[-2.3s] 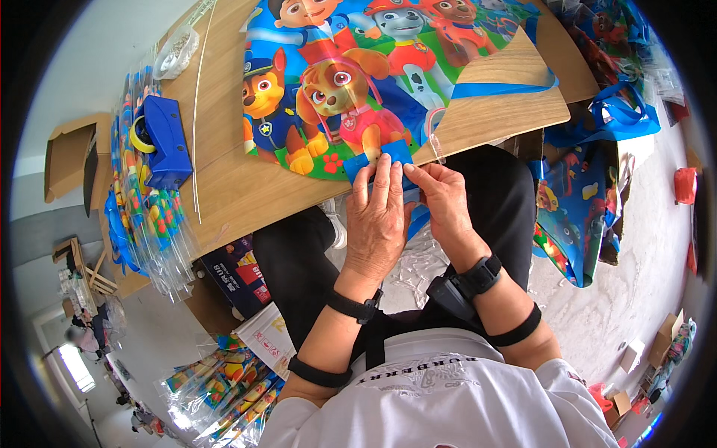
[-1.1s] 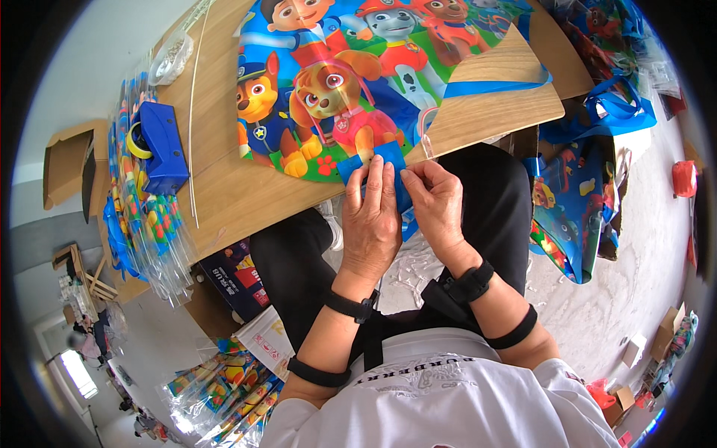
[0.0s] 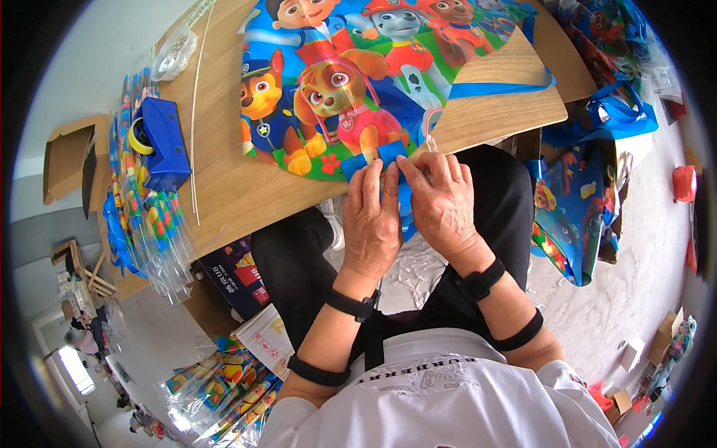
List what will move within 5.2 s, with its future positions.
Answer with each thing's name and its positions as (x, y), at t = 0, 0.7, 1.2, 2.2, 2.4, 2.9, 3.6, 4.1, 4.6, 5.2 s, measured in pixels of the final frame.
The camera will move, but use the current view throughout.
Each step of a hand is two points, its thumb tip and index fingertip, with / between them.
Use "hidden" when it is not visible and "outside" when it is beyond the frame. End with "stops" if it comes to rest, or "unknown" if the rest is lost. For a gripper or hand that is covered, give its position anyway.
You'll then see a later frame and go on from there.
right hand: (414, 190)/(404, 161) (412, 190)/(405, 160) (413, 191)/(406, 158) (412, 191)/(406, 160) (414, 190)/(407, 160) (417, 188)/(407, 159) (431, 183)/(412, 155) stops

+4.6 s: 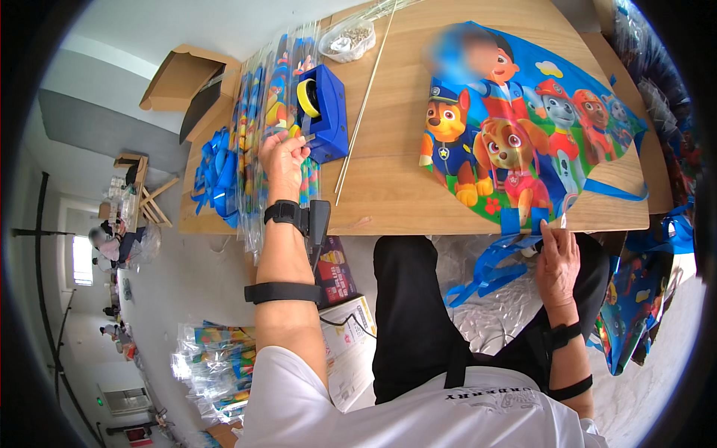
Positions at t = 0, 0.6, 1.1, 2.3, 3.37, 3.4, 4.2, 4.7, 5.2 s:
blue cartoon-print kite with ribbon tails: (522, 123) (522, 123) (522, 123) (522, 123) (522, 123) (522, 123) (522, 123) (532, 142) (528, 139)
left hand: (300, 136)/(288, 130) (306, 146)/(296, 147) (445, 168)/(425, 150) (525, 204)/(512, 179) (528, 207)/(503, 178) (528, 206)/(502, 178) (493, 236)/(496, 195) (489, 254)/(501, 228) (480, 251)/(484, 246)
right hand: (548, 251)/(544, 222) (547, 250)/(544, 223) (539, 249)/(540, 223) (532, 251)/(536, 224) (531, 255)/(535, 228) (531, 255)/(535, 228) (549, 224)/(554, 228) (546, 230)/(552, 231) (512, 194)/(521, 187)

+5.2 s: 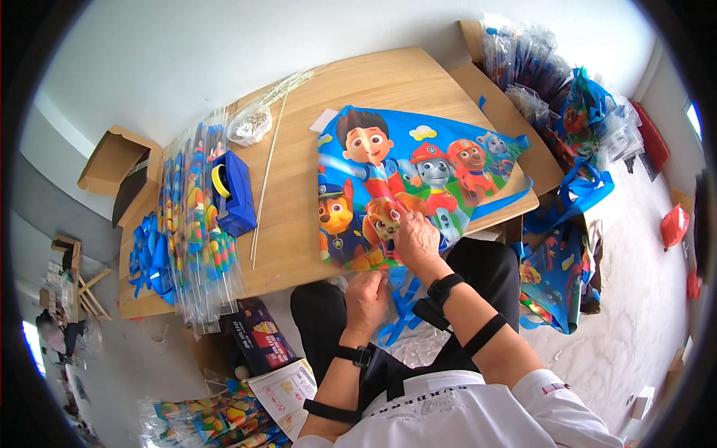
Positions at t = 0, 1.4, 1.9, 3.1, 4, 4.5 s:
blue cartoon-print kite with ribbon tails: (403, 181) (456, 248) (426, 275) (399, 265) (402, 263) (434, 253)
left hand: (382, 282)/(383, 277) (398, 295)/(407, 279) (374, 283)/(361, 269) (299, 233)/(279, 206) (253, 229)/(218, 207) (269, 267)/(261, 265)
right hand: (399, 230)/(406, 222) (491, 186)/(484, 118) (438, 318)/(462, 296) (495, 267)/(501, 257) (500, 279)/(510, 275) (521, 263)/(531, 257)

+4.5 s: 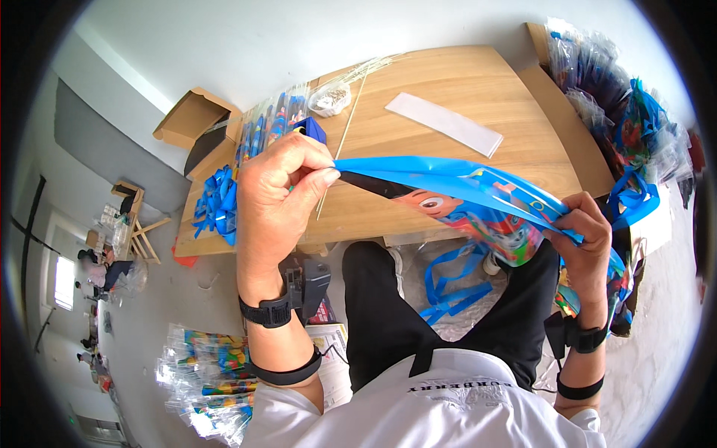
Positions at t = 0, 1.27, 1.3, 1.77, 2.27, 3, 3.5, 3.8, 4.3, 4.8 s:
blue cartoon-print kite with ribbon tails: (470, 204) (490, 233) (491, 233) (538, 221) (488, 247) (458, 175) (455, 120) (484, 101) (471, 146) (462, 162)
left hand: (331, 175)/(326, 169) (323, 208)/(321, 186) (323, 208)/(321, 186) (355, 204)/(368, 170) (420, 209)/(423, 198) (366, 154)/(359, 153) (349, 104)/(349, 102) (342, 94)/(341, 99) (389, 133)/(388, 134) (382, 154)/(380, 156)
right hand: (552, 235)/(560, 229) (554, 213)/(571, 207) (554, 213)/(569, 207) (492, 212)/(503, 201) (491, 210)/(498, 197) (559, 170)/(566, 155) (491, 182)/(483, 168) (604, 147)/(601, 121) (692, 213)/(684, 221) (594, 179)/(595, 173)

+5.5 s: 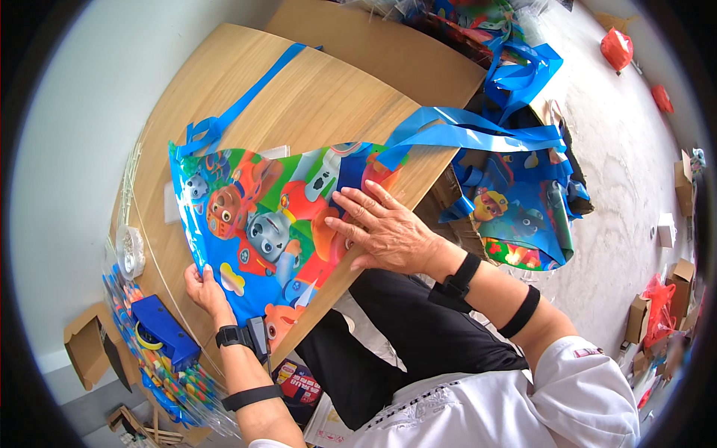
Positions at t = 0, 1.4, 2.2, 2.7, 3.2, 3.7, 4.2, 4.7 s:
blue cartoon-print kite with ribbon tails: (271, 222) (281, 204) (291, 187) (265, 224) stops
left hand: (204, 265)/(198, 262) (403, 141)/(386, 108) (394, 272)/(423, 237) (244, 392)/(241, 378) (364, 192)/(335, 169) (360, 211)/(337, 204) (386, 212)/(359, 207) (394, 216)/(370, 201)

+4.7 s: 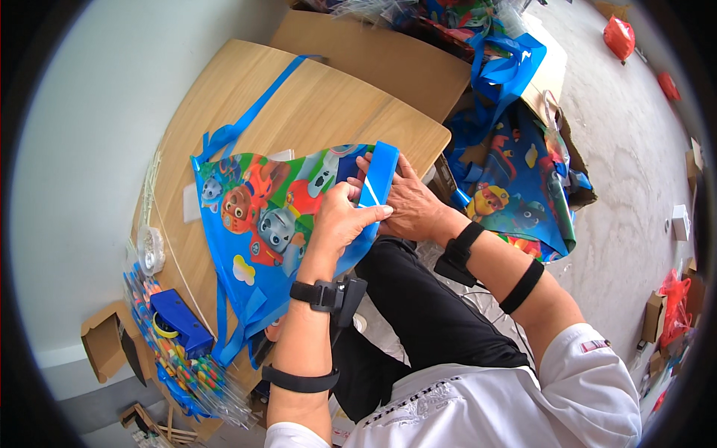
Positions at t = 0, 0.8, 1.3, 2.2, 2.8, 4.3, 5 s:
left hand: (387, 210)/(366, 197) (313, 287)/(303, 288) (281, 302)/(275, 311) (291, 300)/(285, 306) (296, 302)/(290, 303) (236, 286)/(231, 290) (255, 323)/(253, 334)
right hand: (368, 228)/(350, 183) (368, 229)/(355, 179) (375, 219)/(362, 172) (371, 214)/(363, 167) (388, 203)/(371, 173) unknown

